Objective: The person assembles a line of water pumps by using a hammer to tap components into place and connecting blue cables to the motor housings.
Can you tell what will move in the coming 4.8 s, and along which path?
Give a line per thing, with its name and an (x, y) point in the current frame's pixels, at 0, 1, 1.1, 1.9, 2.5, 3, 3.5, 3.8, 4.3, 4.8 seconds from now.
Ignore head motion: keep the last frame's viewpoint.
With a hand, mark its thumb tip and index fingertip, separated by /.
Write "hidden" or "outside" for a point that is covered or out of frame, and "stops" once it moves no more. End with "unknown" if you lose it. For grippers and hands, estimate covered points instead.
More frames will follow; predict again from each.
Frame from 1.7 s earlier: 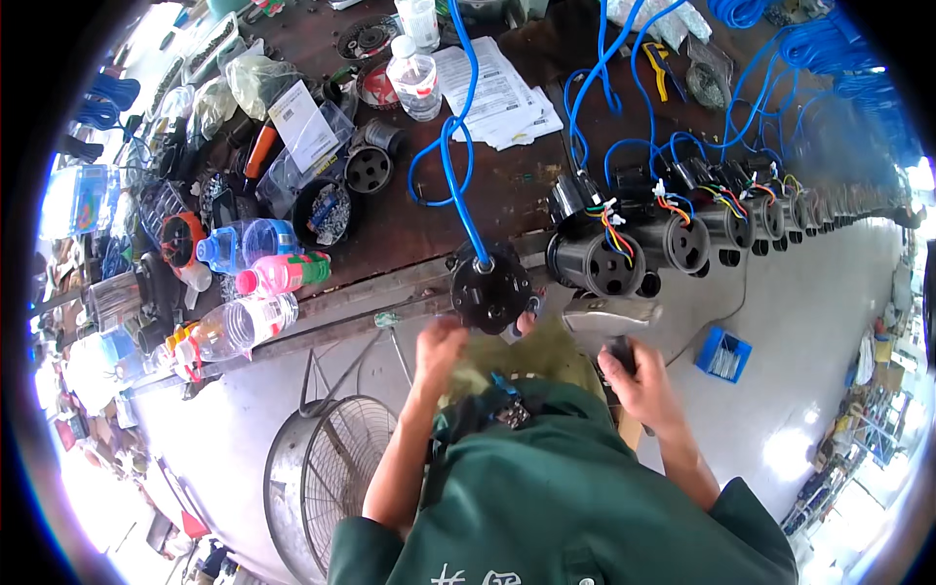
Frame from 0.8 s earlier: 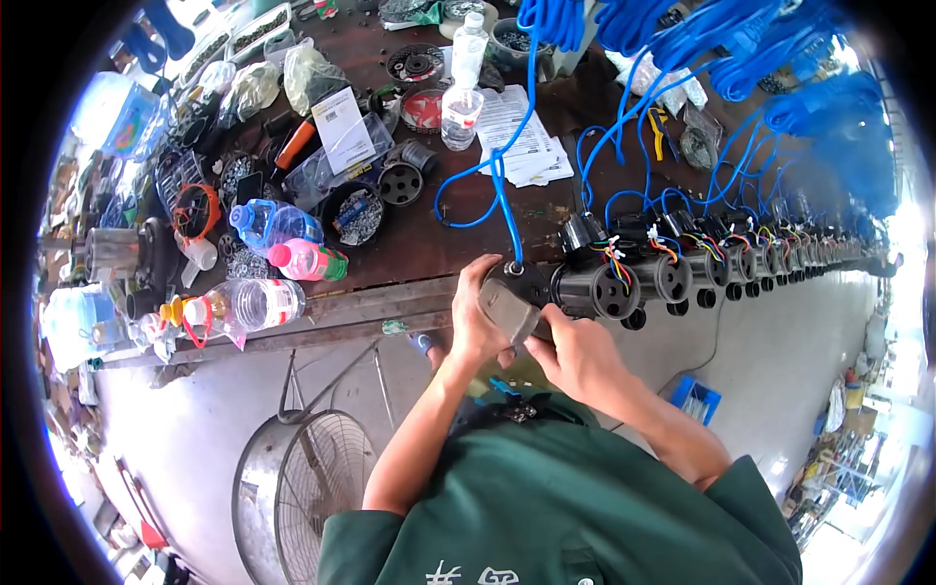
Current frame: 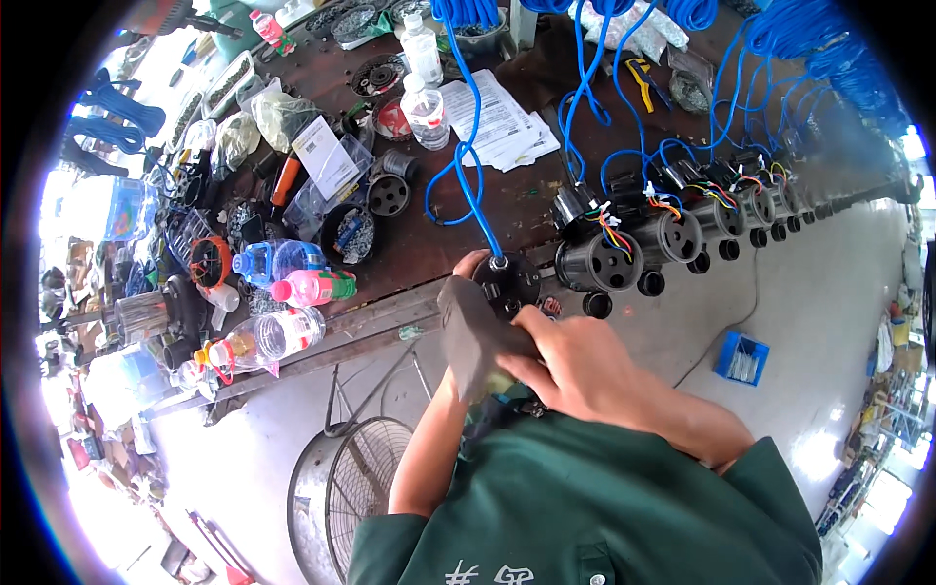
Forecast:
steel hammer with dark handle: (480, 339) (633, 321) (620, 314) (602, 333) (714, 308) (726, 218) (746, 218) stops
black pump cap with blue cable: (575, 205) (575, 205) (575, 205) (575, 205) (575, 205) (559, 202) (577, 202) (623, 191) (637, 207) (613, 236)
left hand: (511, 284)/(490, 253) (525, 336)/(493, 319) (531, 322)/(515, 319) (542, 330)/(527, 330) (530, 326)/(522, 337) (588, 210)/(559, 176) (578, 208)/(575, 168) (587, 195)/(587, 183) (627, 243)/(609, 242) (604, 257)/(563, 240)
right hand: (512, 351)/(535, 330) (609, 336)/(617, 337) (607, 345)/(619, 361) (589, 358)/(609, 368) (706, 321)/(720, 318) (738, 235)/(745, 219) (687, 183)/(667, 181) (629, 139)/(602, 161) (626, 160)/(610, 183) (609, 198)/(606, 200)

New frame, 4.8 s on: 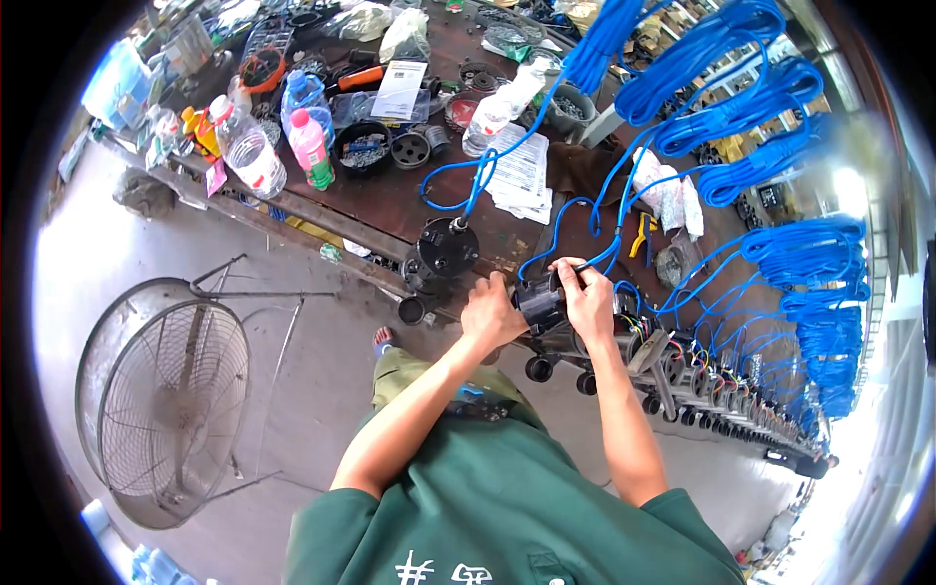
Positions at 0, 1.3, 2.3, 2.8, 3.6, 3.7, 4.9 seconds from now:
steel hammer with dark handle: (652, 366) (648, 358) (578, 357) (579, 357) (591, 329) (598, 325) (544, 317)
black pump cap with blue cable: (541, 300) (524, 310) (527, 312) (528, 312) (529, 312) (529, 313) (535, 306)
left hand: (520, 317)/(499, 281) (528, 309)/(524, 281) (534, 314)/(526, 281) (536, 312)/(525, 283) (536, 315)/(533, 284) (536, 318)/(532, 284) (533, 348)/(534, 279)
right hand: (562, 262)/(557, 266) (652, 365)/(670, 359) (571, 385)/(571, 397) (570, 386)/(570, 397) (582, 363)/(591, 361) (589, 361)/(598, 362) (537, 340)/(548, 341)

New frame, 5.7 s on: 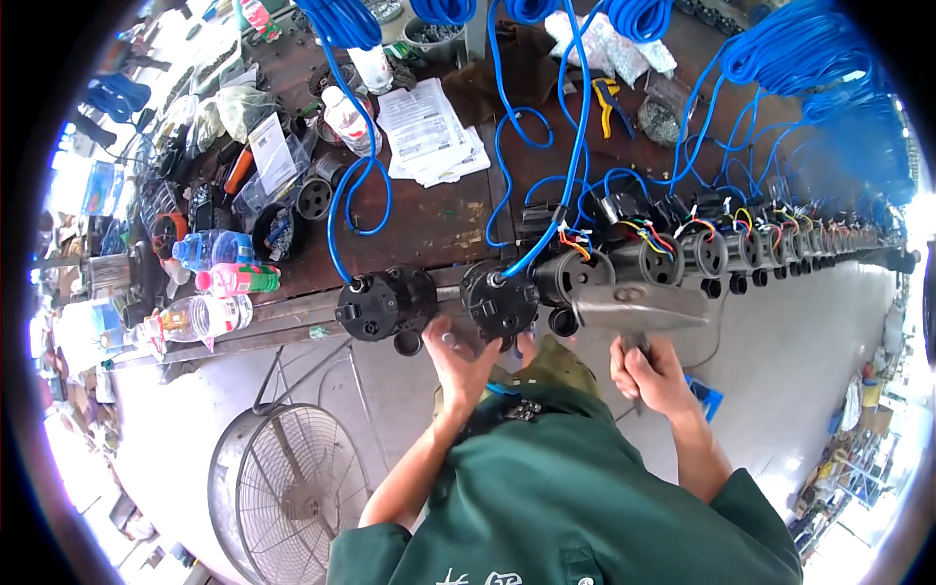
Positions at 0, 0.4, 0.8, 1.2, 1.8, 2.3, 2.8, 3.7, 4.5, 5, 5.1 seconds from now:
steel hammer with dark handle: (636, 313) (633, 294) (635, 290) (615, 302) (656, 286) (645, 298) (625, 309) (715, 278) (728, 248) stops
black pump cap with blue cable: (502, 303) (494, 314) (487, 316) (504, 314) (490, 311) (493, 303) (494, 310) (496, 292) stops
black pump cap with blue cable: (541, 222) (541, 222) (541, 222) (541, 222) (541, 222) (541, 222) (541, 222) (566, 217) (620, 220) (630, 228) (630, 229)
left hand: (501, 339)/(454, 313) (521, 335)/(512, 325) (516, 337)/(509, 322) (515, 337)/(506, 320) (522, 329)/(515, 323) (516, 345)/(503, 324) (523, 328)/(510, 308) (586, 206)/(568, 198) (580, 235)/(611, 184) (606, 252)/(592, 252) (605, 258)/(588, 256)
right hand: (618, 349)/(613, 370) (633, 324)/(618, 347) (630, 324)/(626, 354) (610, 334)/(608, 358) (628, 327)/(621, 351) (635, 333)/(638, 352) (614, 348)/(621, 361) (724, 298)/(740, 288) (652, 182)/(629, 211) (618, 179)/(600, 199) (618, 177)/(601, 200)

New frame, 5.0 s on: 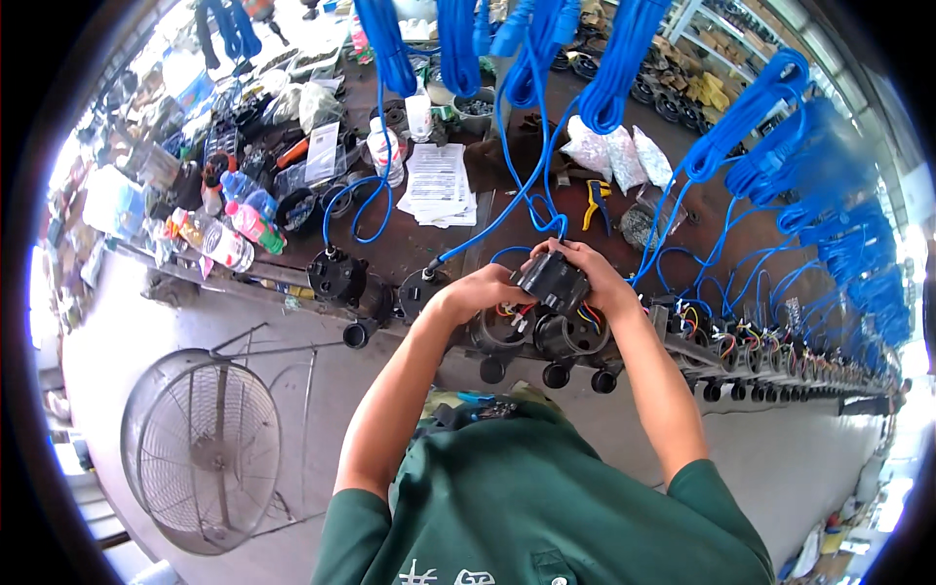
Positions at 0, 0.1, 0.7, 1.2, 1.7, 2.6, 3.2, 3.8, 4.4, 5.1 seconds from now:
steel hammer with dark handle: (670, 336) (670, 336) (670, 336) (670, 336) (670, 336) (670, 336) (670, 336) (592, 350) (539, 306) (513, 299)
black pump cap with blue cable: (553, 281) (554, 283) (527, 304) (519, 308) (515, 309) (505, 315) (504, 321) (504, 320) (507, 311) (511, 323)
left hand: (531, 301)/(524, 304) (535, 312)/(524, 311) (524, 327)/(474, 270) (525, 360)/(490, 304) (507, 366)/(505, 331) (516, 359)/(477, 291) (503, 322)/(497, 292) (501, 318)/(497, 290) (528, 357)/(499, 284) (528, 355)/(499, 292)
right hand: (553, 239)/(537, 255) (552, 237)/(536, 254) (545, 262)/(538, 272) (547, 266)/(543, 269) (542, 271)/(537, 273) (499, 294)/(508, 286) (676, 371)/(683, 335) (579, 376)/(583, 367) (536, 343)/(551, 340) (527, 336)/(542, 335)

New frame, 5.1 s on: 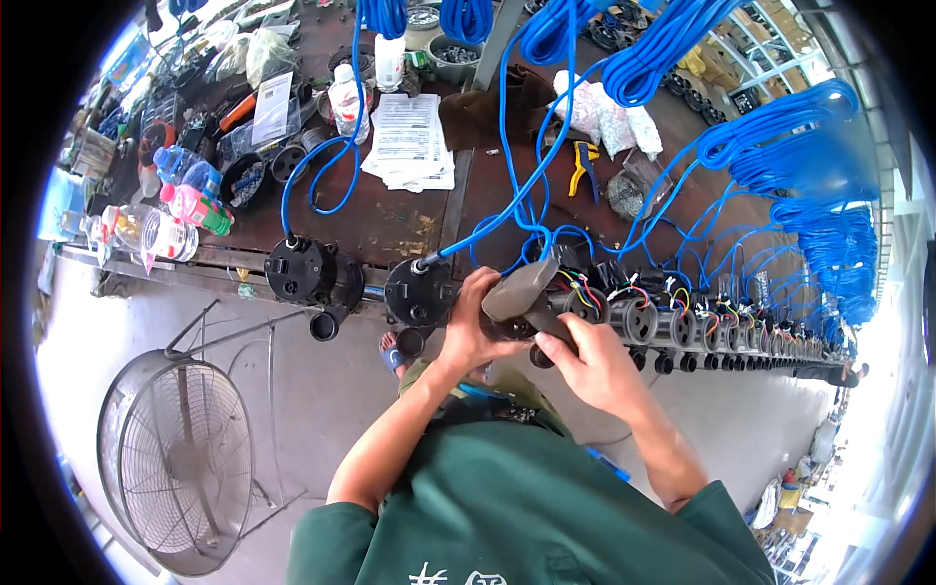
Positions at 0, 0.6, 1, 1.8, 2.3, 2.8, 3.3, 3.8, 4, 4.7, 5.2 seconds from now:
steel hammer with dark handle: (525, 297) (606, 307) (576, 286) (551, 296) (583, 317) (597, 311) (580, 358) (603, 360) (567, 351) (595, 368) (619, 371)
black pump cap with blue cable: (512, 314) (516, 307) (507, 314) (513, 325) (544, 326) (575, 320) (515, 312) stops
left hand: (527, 346)/(495, 276) (525, 343)/(494, 278) (523, 343)/(490, 277) (532, 339)/(502, 278) (517, 347)/(487, 283) (517, 348)/(488, 270) (490, 356)/(476, 348) (488, 358)/(481, 334) (487, 357)/(477, 332) (498, 360)/(487, 335) (443, 387)/(432, 373)
right hand: (541, 339)/(553, 334) (590, 351)/(594, 349) (577, 335)/(581, 337) (561, 341)/(564, 353) (587, 357)/(589, 351) (591, 350)/(593, 372) (577, 388)/(570, 412) (587, 386)/(585, 413) (554, 374)/(556, 401) (577, 394)/(582, 418) (599, 397)/(603, 417)

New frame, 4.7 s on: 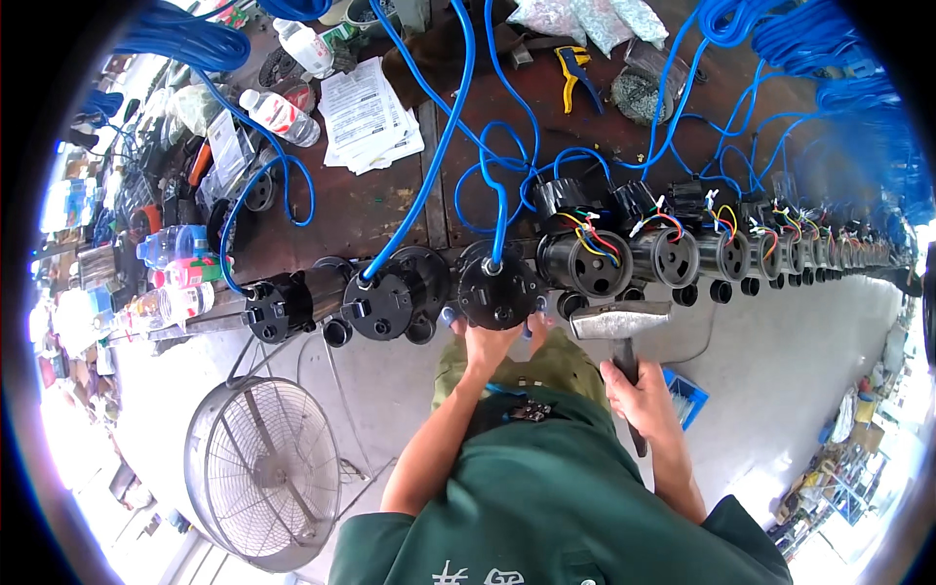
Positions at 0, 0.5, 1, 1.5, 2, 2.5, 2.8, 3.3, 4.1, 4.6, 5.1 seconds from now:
steel hammer with dark handle: (622, 328) (653, 327) (726, 289) (733, 250) (754, 255) stops
black pump cap with blue cable: (563, 197) (563, 197) (563, 197) (529, 188) (625, 199) (633, 208) (626, 217) (638, 220) (603, 263) (571, 263) (568, 277)
left hand: (525, 318)/(508, 292) (478, 353)/(465, 340) (622, 297)/(605, 274) (543, 189)/(532, 171) (597, 216)/(635, 157) (637, 249)/(621, 228) (613, 249)/(588, 220) (622, 258)/(568, 210) (592, 312)/(557, 254) (592, 307)/(541, 255) (582, 291)/(547, 255)
right hand: (601, 364)/(612, 388) (629, 364)/(637, 386) (729, 313)/(749, 311) (750, 267)/(761, 248) (643, 140)/(614, 178) (648, 163)/(615, 165) (631, 164)/(614, 174) (639, 163)/(622, 175) (600, 213)/(591, 208) (575, 243)/(567, 227) (580, 254)/(571, 237)

